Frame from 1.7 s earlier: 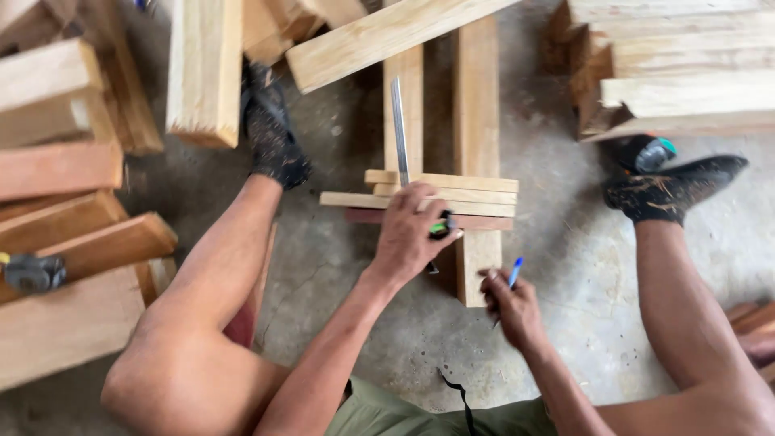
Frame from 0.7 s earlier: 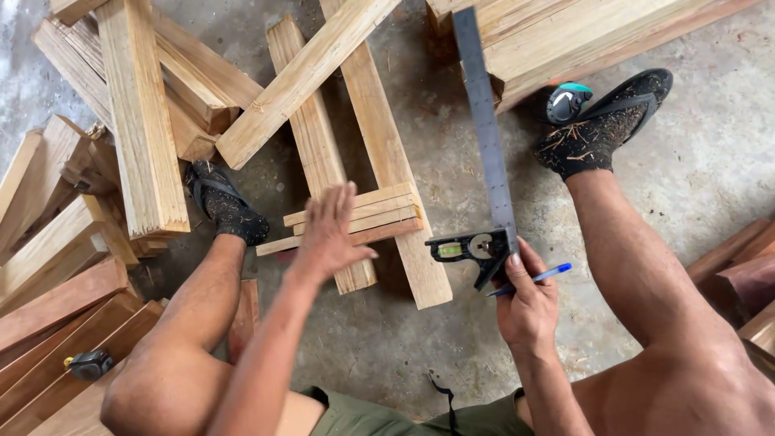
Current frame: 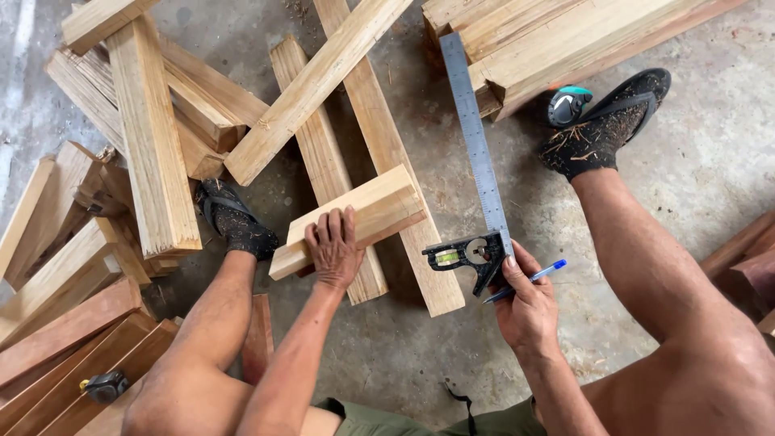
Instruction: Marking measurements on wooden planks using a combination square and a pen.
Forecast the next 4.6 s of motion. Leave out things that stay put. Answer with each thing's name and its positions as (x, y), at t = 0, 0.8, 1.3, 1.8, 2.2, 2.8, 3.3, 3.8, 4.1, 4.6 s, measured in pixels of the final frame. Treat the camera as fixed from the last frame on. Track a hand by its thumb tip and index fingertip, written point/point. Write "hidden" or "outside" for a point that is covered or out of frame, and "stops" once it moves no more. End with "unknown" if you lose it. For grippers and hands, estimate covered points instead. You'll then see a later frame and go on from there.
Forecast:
combination square: (489, 208) (484, 204) (500, 229) (495, 214) (495, 214) (495, 214) (503, 221) (504, 227) (504, 220) (430, 201)
blue ballpoint pen: (528, 280) (531, 265) (541, 272) (546, 266) (479, 259) (390, 239) (511, 244) (524, 253) (528, 258) (466, 245)
short pale wooden plank: (351, 206) (368, 227) (382, 195) (350, 214) (377, 206) (370, 213) (373, 218) (375, 222) (376, 219) (367, 223)
longer pale wooden plank: (349, 236) (299, 255) stops
left hand: (363, 242)/(347, 205) (312, 224)/(293, 207) (368, 248)/(362, 211) (314, 226)/(367, 219) (370, 246)/(360, 198) (362, 247)/(351, 200) (363, 257)/(350, 203) (384, 253)/(371, 200) (405, 244)/(392, 198) (412, 230)/(395, 191)
right hand: (510, 261)/(507, 240) (513, 245)/(508, 228) (524, 262)/(521, 254) (534, 255)/(533, 257) (467, 240)/(463, 239) (379, 230)/(383, 229) (486, 247)/(517, 246) (493, 257)/(523, 259) (513, 252)/(518, 245) (452, 247)/(452, 233)

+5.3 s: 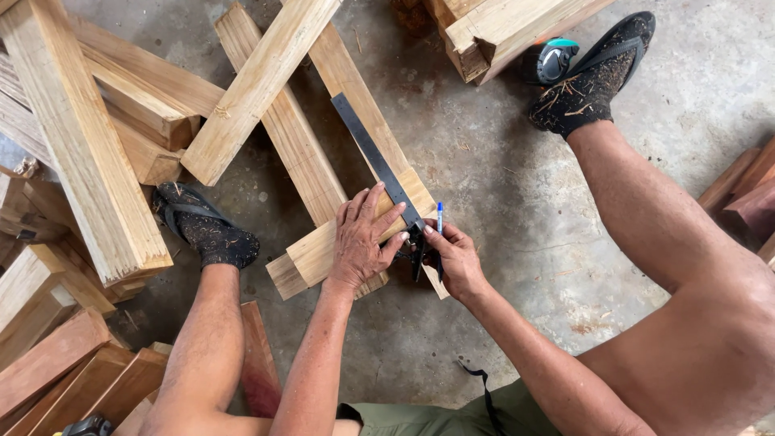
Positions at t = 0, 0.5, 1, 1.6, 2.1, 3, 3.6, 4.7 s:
blue ballpoint pen: (440, 233) (440, 232) (440, 232) (443, 194) (420, 184) (401, 146) (444, 225) (453, 223)
left hand: (404, 237)/(404, 208) (407, 234)/(407, 209) (407, 233)/(408, 209) (404, 233)/(405, 208) (406, 233)/(406, 207) (405, 231)/(406, 206) (408, 230)/(410, 206) (417, 224)/(417, 204)
right hand: (429, 232)/(423, 224) (430, 229)/(423, 224) (430, 229)/(423, 223) (426, 196)/(424, 185) (412, 189)/(405, 178) (393, 162)/(394, 162) (432, 229)/(425, 222) (438, 221)/(431, 213)

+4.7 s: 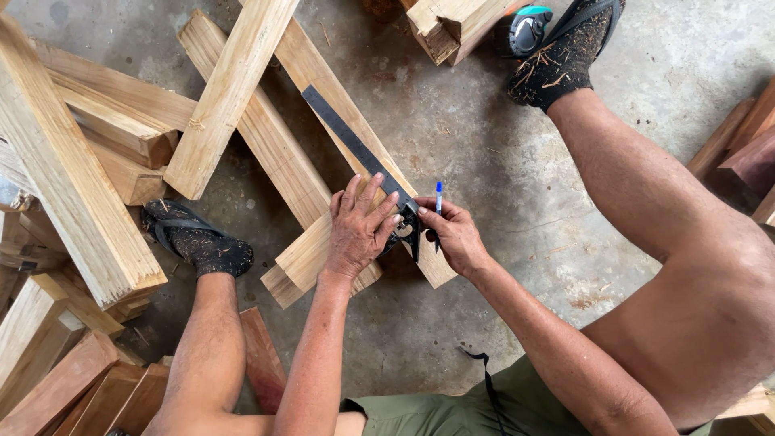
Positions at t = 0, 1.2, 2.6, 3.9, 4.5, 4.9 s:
combination square: (383, 179) (382, 175) (274, 293) (312, 253) (312, 228) (312, 226)
blue ballpoint pen: (438, 212) (439, 198) (366, 242) (381, 273) (393, 255) (394, 251)
short pale wooden plank: (346, 228) (345, 228) (335, 237) stops
left hand: (399, 218)/(397, 196) (399, 215)/(398, 195) (288, 309)/(290, 290) (367, 303)/(321, 272) (370, 247)/(361, 216) (371, 245)/(361, 215)
right hand: (423, 211)/(415, 204) (433, 205)/(423, 198) (376, 267)/(352, 218) (380, 285)/(365, 256) (389, 260)/(371, 240) (388, 261)/(370, 239)

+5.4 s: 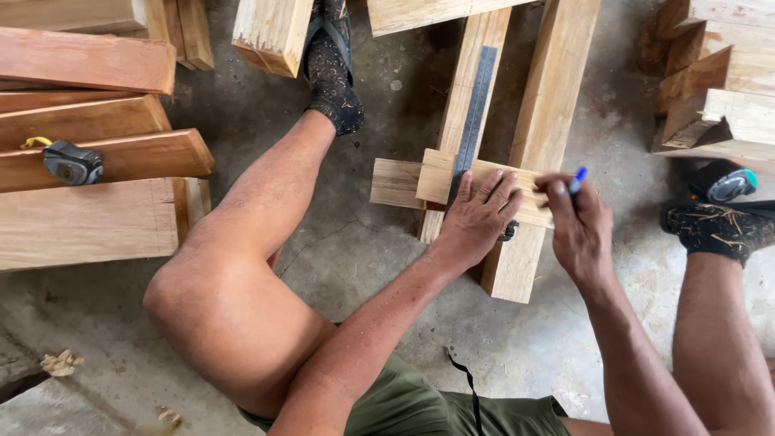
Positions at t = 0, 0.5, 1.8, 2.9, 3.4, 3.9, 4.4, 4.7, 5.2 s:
combination square: (466, 157) (474, 141) (469, 155) (460, 153) (464, 131) (455, 156) (459, 153) (529, 208) (598, 269)
blue ballpoint pen: (569, 189) (449, 177) (528, 213) (516, 218) (454, 167) (451, 128) (454, 209) (590, 275) (559, 327)
left hand: (498, 218)/(521, 190) (501, 215)/(506, 201) (500, 221)/(524, 188) (490, 216)/(511, 183) (487, 211)/(502, 189) (488, 223)/(510, 192) (505, 229)/(513, 187) (557, 256)/(549, 224) (597, 307)/(576, 274)
right hand: (545, 191)/(537, 183) (442, 185)/(447, 176) (528, 216)/(531, 199) (504, 240)/(512, 214) (453, 163)/(457, 161) (442, 123)/(447, 124) (448, 219)/(453, 208) (580, 261)/(569, 260) (576, 313)/(568, 284)

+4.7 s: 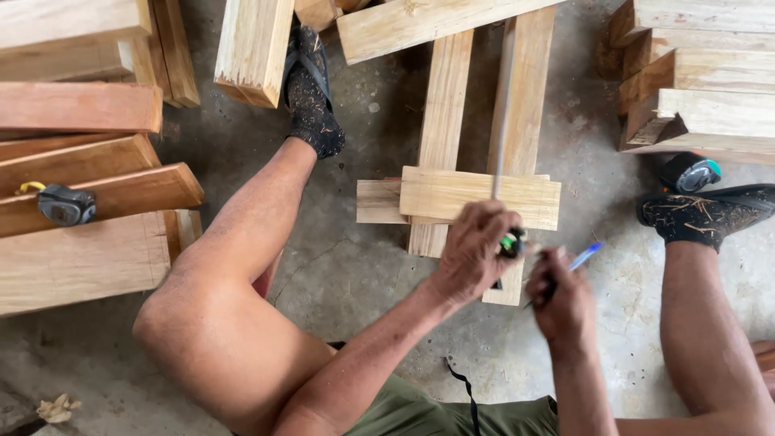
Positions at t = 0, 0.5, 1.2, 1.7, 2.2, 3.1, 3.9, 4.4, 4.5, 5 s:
combination square: (500, 212) (574, 263) (666, 275) (615, 263) (495, 206) (511, 182) stops
blue ballpoint pen: (567, 270) (547, 323) (675, 352) (618, 333) (530, 270) (528, 252) (530, 251) (529, 250) (528, 251) (570, 255)
short pale wooden plank: (480, 199) (480, 199) (503, 199) (480, 194) (488, 197) (480, 191) stops
left hand: (532, 255)/(519, 225) (572, 299)/(551, 270) (535, 232)/(576, 173) (445, 214)/(445, 208) (471, 224)/(460, 199) (505, 220)/(515, 197) (508, 220)/(515, 197) (510, 222)/(515, 198) (509, 221)/(515, 198) (500, 222)/(514, 201)
right hand: (557, 257)/(546, 257) (560, 308)/(552, 281) (665, 329)/(669, 311) (614, 311)/(613, 292) (516, 256)/(509, 244) (521, 234)/(517, 215) (525, 234)/(517, 215) (525, 234)/(516, 214) (524, 234)/(515, 214) (570, 240)/(550, 232)

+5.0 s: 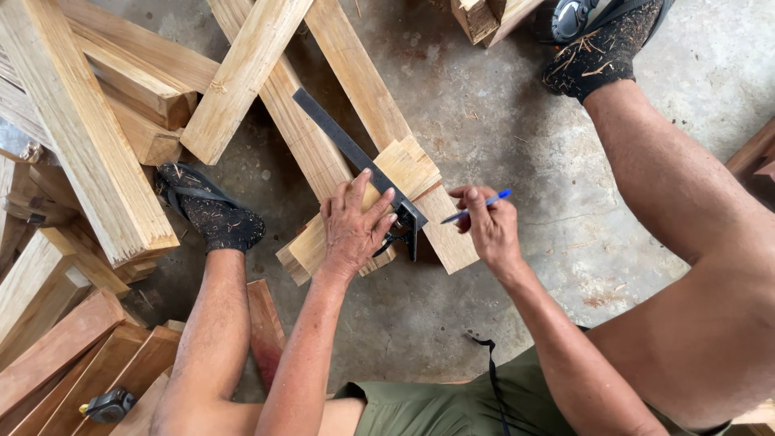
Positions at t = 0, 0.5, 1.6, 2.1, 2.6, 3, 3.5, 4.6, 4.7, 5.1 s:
combination square: (383, 184) (382, 180) (381, 180) (380, 177) (380, 176) (379, 175) (316, 242) (299, 234) (300, 230) (304, 220)
blue ballpoint pen: (477, 206) (432, 210) (436, 199) (408, 181) (405, 162) (435, 224) (359, 318) (368, 252) (372, 247) (379, 240)
short pale wooden plank: (358, 208) (354, 211) (353, 211) (351, 211) (352, 210) (353, 208) (336, 218) (341, 221) (349, 216) (358, 208)
left hand: (396, 220)/(395, 196) (391, 226)/(399, 204) (393, 225)/(400, 204) (393, 225)/(399, 204) (392, 223)/(400, 203) (392, 222)/(396, 203) (339, 276)/(337, 249) (366, 270)/(327, 233) (360, 251)/(335, 220) (364, 235)/(345, 205)
right hand: (464, 195)/(450, 196) (417, 210)/(415, 199) (417, 203)/(414, 193) (393, 183)/(390, 174) (392, 164)/(395, 161) (421, 222)/(413, 216) (358, 315)/(337, 289) (365, 261)/(351, 239) (369, 256)/(354, 234) (373, 251)/(357, 229)

